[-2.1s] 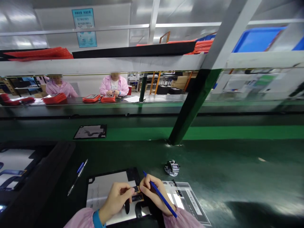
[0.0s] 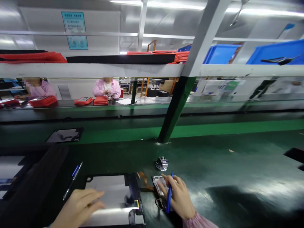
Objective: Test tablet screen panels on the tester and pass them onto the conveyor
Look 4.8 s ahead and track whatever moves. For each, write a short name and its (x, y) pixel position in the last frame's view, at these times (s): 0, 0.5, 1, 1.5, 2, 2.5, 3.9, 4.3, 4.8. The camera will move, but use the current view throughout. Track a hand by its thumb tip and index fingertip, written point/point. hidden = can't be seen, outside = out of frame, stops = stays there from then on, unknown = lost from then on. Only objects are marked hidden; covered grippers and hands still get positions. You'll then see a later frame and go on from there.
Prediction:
blue stylus pen: (170, 193) (160, 189) (150, 185) (141, 184) (142, 185) (147, 186) hidden (139, 156) (150, 171)
tablet screen panel: (114, 200) (111, 188) (108, 178) (109, 178) (111, 178) (113, 183) (111, 176) stops
clear protective film: hidden hidden hidden hidden hidden hidden hidden (107, 175) (113, 177)

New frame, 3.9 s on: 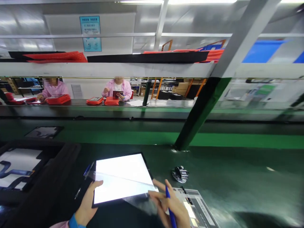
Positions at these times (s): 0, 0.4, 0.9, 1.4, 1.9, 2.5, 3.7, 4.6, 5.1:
blue stylus pen: hidden (159, 162) (170, 180) (171, 189) (179, 197) (191, 199) (176, 204) (178, 210) (196, 213)
tablet screen panel: (123, 179) (127, 182) (125, 180) (129, 184) (130, 187) (128, 185) (123, 181) (123, 182) (122, 184)
clear protective film: hidden (122, 179) (127, 181) (133, 151) (141, 149) hidden hidden hidden hidden
left hand: (105, 182)/(105, 176) (105, 180)/(106, 178) (103, 178)/(107, 176) (101, 180)/(106, 178) (98, 180)/(106, 178) (94, 176)/(107, 175) (94, 176)/(101, 173) (97, 176)/(99, 173) (96, 176)/(97, 173)

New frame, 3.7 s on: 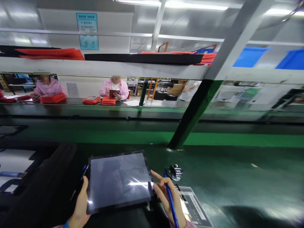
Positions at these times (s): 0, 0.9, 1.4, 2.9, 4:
blue stylus pen: (171, 201) (173, 208) (189, 209) (200, 209) (162, 202)
tablet screen panel: (120, 181) (118, 181) (117, 183) (120, 199) (122, 208)
left hand: (90, 176)/(97, 174) (93, 176)/(95, 173) (92, 176)/(94, 174) (95, 211)/(98, 200) (142, 201)/(142, 211)
right hand: (155, 183)/(161, 188) (158, 191)/(165, 196) (182, 193)/(178, 194) (188, 189)/(187, 185) (145, 198)/(152, 196)

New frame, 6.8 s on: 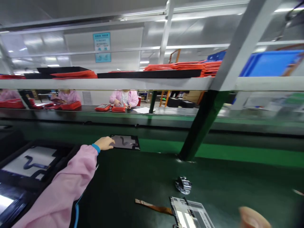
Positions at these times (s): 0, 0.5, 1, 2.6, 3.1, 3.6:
blue stylus pen: hidden hidden (28, 181) (122, 189) (142, 195) (174, 214)
tablet screen panel: (124, 142) (93, 143) stops
tablet screen panel: (9, 204) (9, 204) outside hidden outside (109, 217)
tablet screen panel: (32, 162) (32, 162) (32, 162) (106, 162) (131, 172) (132, 171)
left hand: (116, 146)/(116, 143) (9, 193)/(8, 198) (17, 201)/(19, 201) unknown

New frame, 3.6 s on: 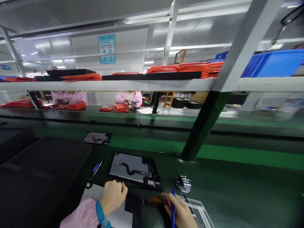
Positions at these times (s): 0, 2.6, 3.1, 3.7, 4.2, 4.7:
blue stylus pen: (173, 209) (165, 205) (174, 200) (171, 203) (163, 206) (164, 210)
tablet screen panel: (112, 209) hidden (131, 210) stops
orange ribbon cable: (155, 200) (150, 192) (160, 199) (150, 191) (147, 201) (147, 203)
right hand: (168, 202)/(164, 201) (164, 196)/(159, 197) (159, 182)/(169, 191) (155, 199)/(162, 203) (146, 193)/(156, 201) (147, 196)/(157, 204)

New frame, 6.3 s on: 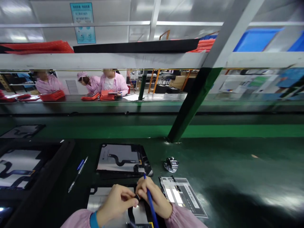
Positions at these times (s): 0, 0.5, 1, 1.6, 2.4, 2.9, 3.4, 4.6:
blue stylus pen: (151, 201) (187, 197) (181, 191) (161, 186) (151, 179) (158, 178) (164, 179) (184, 209)
tablet screen panel: (120, 208) (122, 203) (125, 199) (120, 169) (122, 168) (126, 174) (131, 171) (123, 167)
right hand: (141, 188)/(147, 194) (178, 184)/(180, 187) (177, 180)/(175, 183) (149, 169)/(153, 159) (142, 175)/(150, 154) (148, 166)/(151, 159) (154, 166)/(165, 172) (158, 199)/(158, 214)

